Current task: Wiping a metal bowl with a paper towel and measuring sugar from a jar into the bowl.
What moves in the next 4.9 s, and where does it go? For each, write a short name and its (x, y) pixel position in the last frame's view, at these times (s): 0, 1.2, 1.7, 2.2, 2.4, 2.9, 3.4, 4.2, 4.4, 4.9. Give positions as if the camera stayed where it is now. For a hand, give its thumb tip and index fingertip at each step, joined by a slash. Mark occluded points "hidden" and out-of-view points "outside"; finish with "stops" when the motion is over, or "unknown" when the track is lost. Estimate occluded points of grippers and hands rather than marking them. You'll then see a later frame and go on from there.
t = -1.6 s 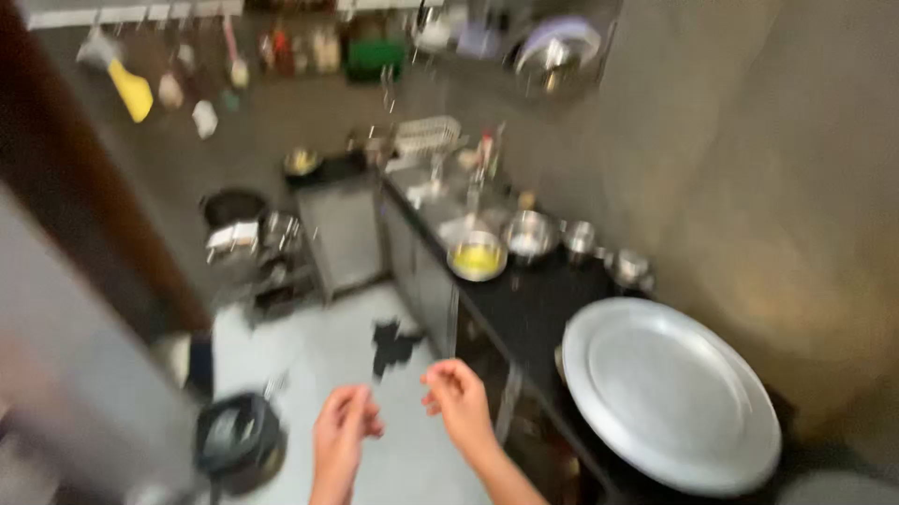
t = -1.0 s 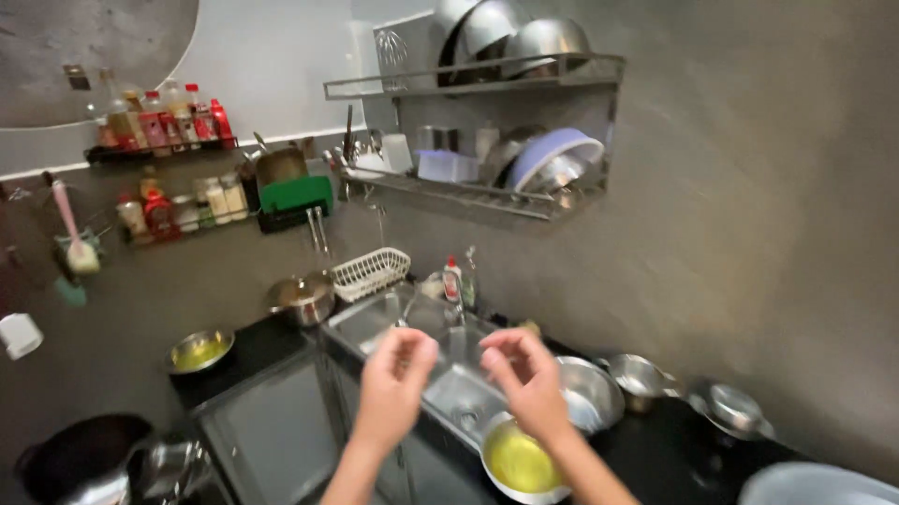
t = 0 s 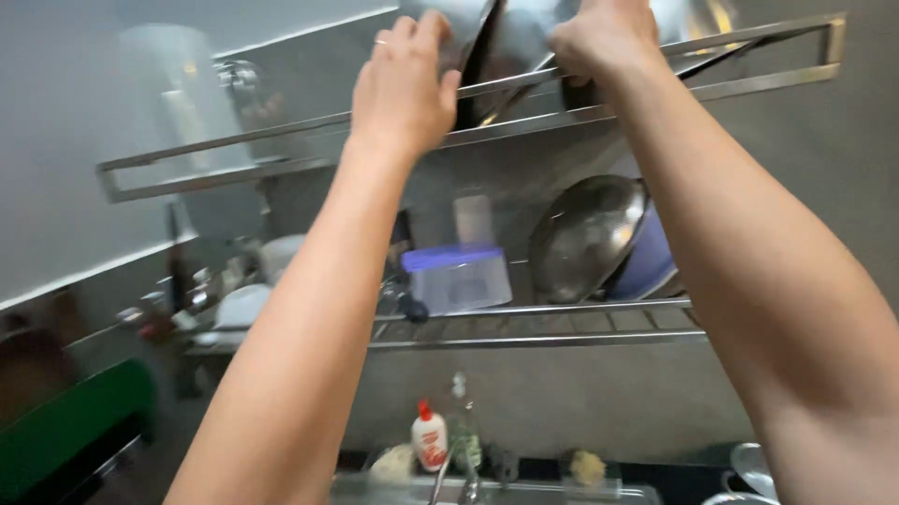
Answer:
large steel mixing bowl: (527, 39) hidden hidden outside outside outside outside outside outside outside

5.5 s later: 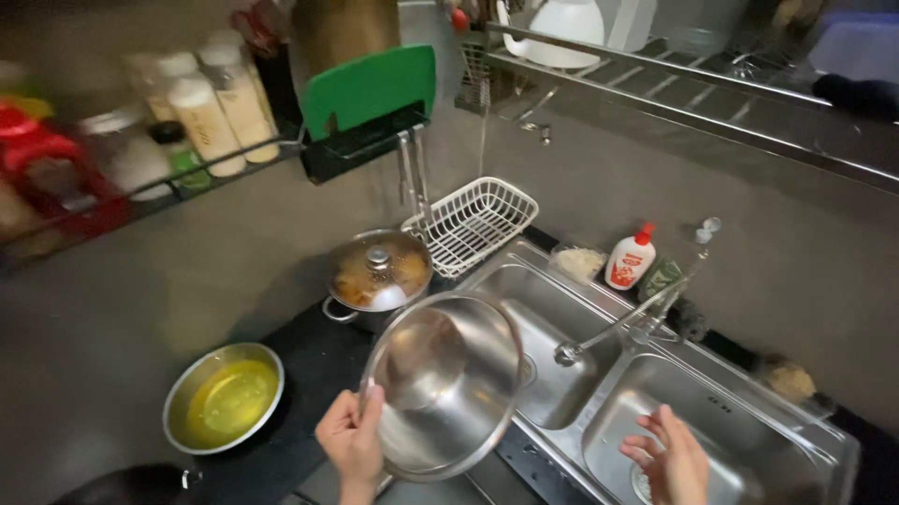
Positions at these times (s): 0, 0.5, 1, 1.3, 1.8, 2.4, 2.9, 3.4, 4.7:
large steel mixing bowl: (442, 386) (385, 419) outside outside outside outside outside stops
steel bowl of egg whites: outside outside outside outside outside outside outside outside (418, 430)
left hand: (374, 391)/(357, 430) (316, 431)/(320, 438) outside outside outside outside outside outside outside
right hand: (662, 412)/(648, 416) (499, 433)/(496, 433) outside outside outside unknown

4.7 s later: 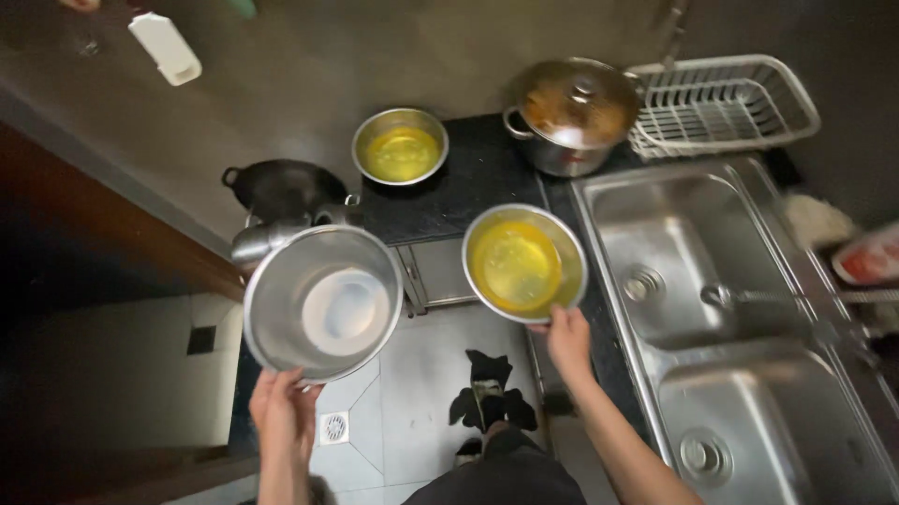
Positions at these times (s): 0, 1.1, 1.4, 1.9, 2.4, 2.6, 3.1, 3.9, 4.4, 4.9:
medium steel bowl: (324, 303) (559, 204) (734, 290) (870, 446) (799, 459) (789, 463) (879, 492) stops
steel bowl of egg whites: (524, 262) (511, 203) (508, 189) stops
left hand: (297, 370)/(295, 355) (487, 252)/(497, 235) (601, 292)/(614, 276) (729, 392)/(724, 381) (725, 421)/(718, 414) (718, 422)/(708, 415) (817, 410)/(809, 397) (744, 293)/(742, 294) outside outside
right hand: (557, 304)/(546, 308) (640, 412)/(636, 410) outside outside outside outside outside outside outside outside

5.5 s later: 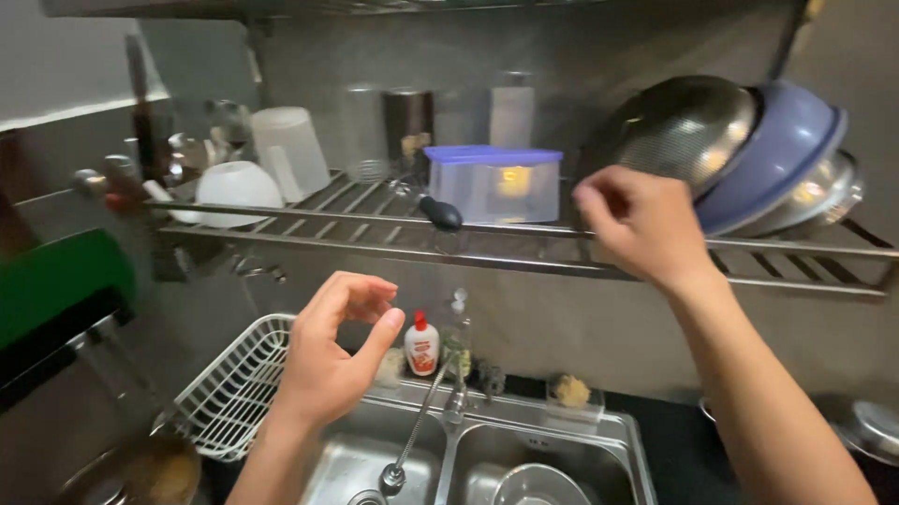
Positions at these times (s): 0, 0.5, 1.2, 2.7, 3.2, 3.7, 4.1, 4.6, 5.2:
left hand: (397, 316)/(391, 295) (392, 317)/(384, 294) (212, 440)/(233, 481) outside outside outside outside outside outside
right hand: (583, 192)/(589, 188) (581, 200)/(593, 201) (328, 387)/(314, 395) unknown

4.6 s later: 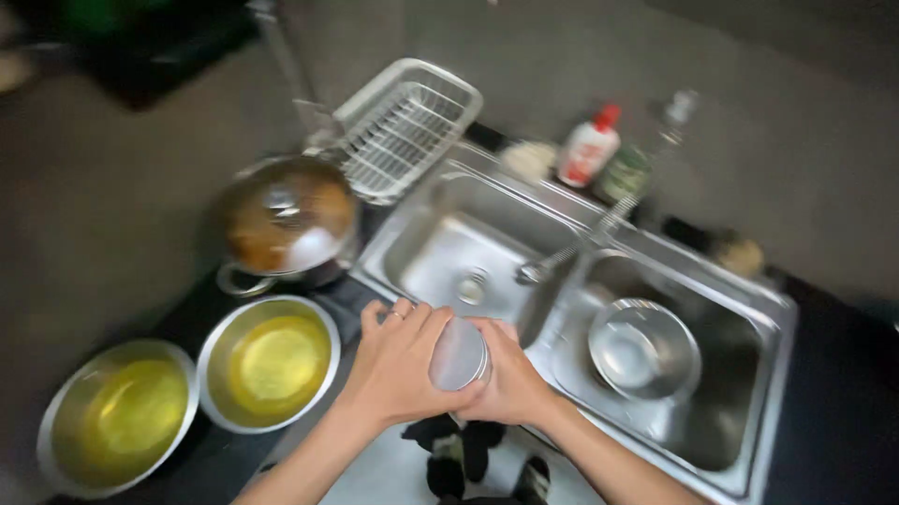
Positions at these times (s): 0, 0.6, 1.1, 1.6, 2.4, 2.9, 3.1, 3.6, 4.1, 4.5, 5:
clear sugar jar: (465, 362) outside outside outside hidden hidden hidden hidden hidden hidden hidden
silver jar lid: (457, 353) outside outside outside hidden hidden hidden hidden hidden hidden hidden
left hand: (477, 387)/(453, 316) outside outside outside unknown
right hand: (458, 409)/(463, 326) outside outside outside unknown

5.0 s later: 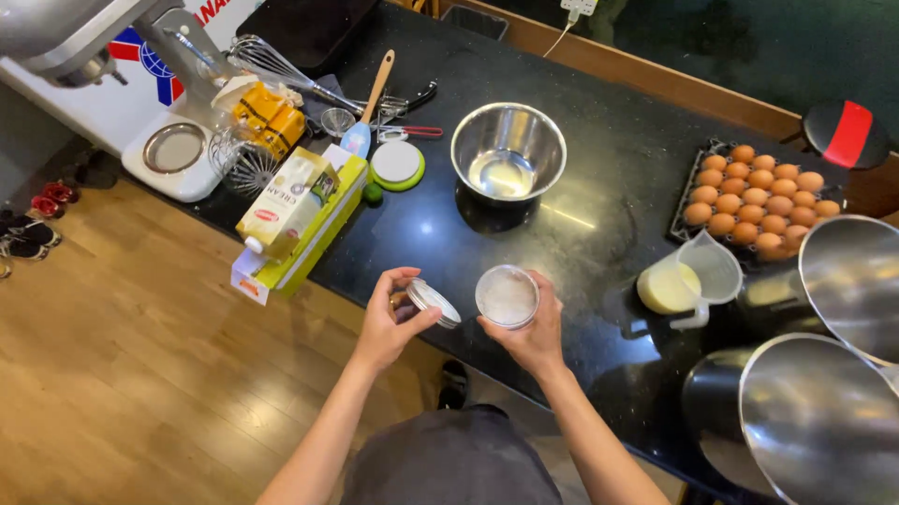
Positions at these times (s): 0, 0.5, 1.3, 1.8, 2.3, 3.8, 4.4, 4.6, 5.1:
clear sugar jar: (507, 297) (533, 254) (516, 246) (517, 257) stops
silver jar lid: (434, 302) (438, 281) (449, 292) stops
yellow tissue pack: (260, 109) (260, 109) (260, 109) (261, 98) (272, 86) (355, 131) (325, 123) stops
paper towel: hidden hidden hidden hidden hidden (423, 200) (390, 164) (388, 168) (386, 173)
left hand: (435, 311)/(416, 274) (449, 276)/(433, 240) (443, 287)/(441, 235) (275, 80)/(257, 73) (276, 79)/(261, 78) (345, 125)/(340, 115) (275, 111)/(278, 74) (283, 134)/(266, 99) (293, 134)/(288, 90)
right hand: (480, 317)/(520, 272) (506, 267)/(549, 236) (486, 257)/(533, 232) (486, 269)/(536, 246) (437, 267)/(453, 269) (429, 201)/(437, 204) (403, 153)/(401, 150) (401, 157)/(398, 153) (401, 167)/(397, 160)

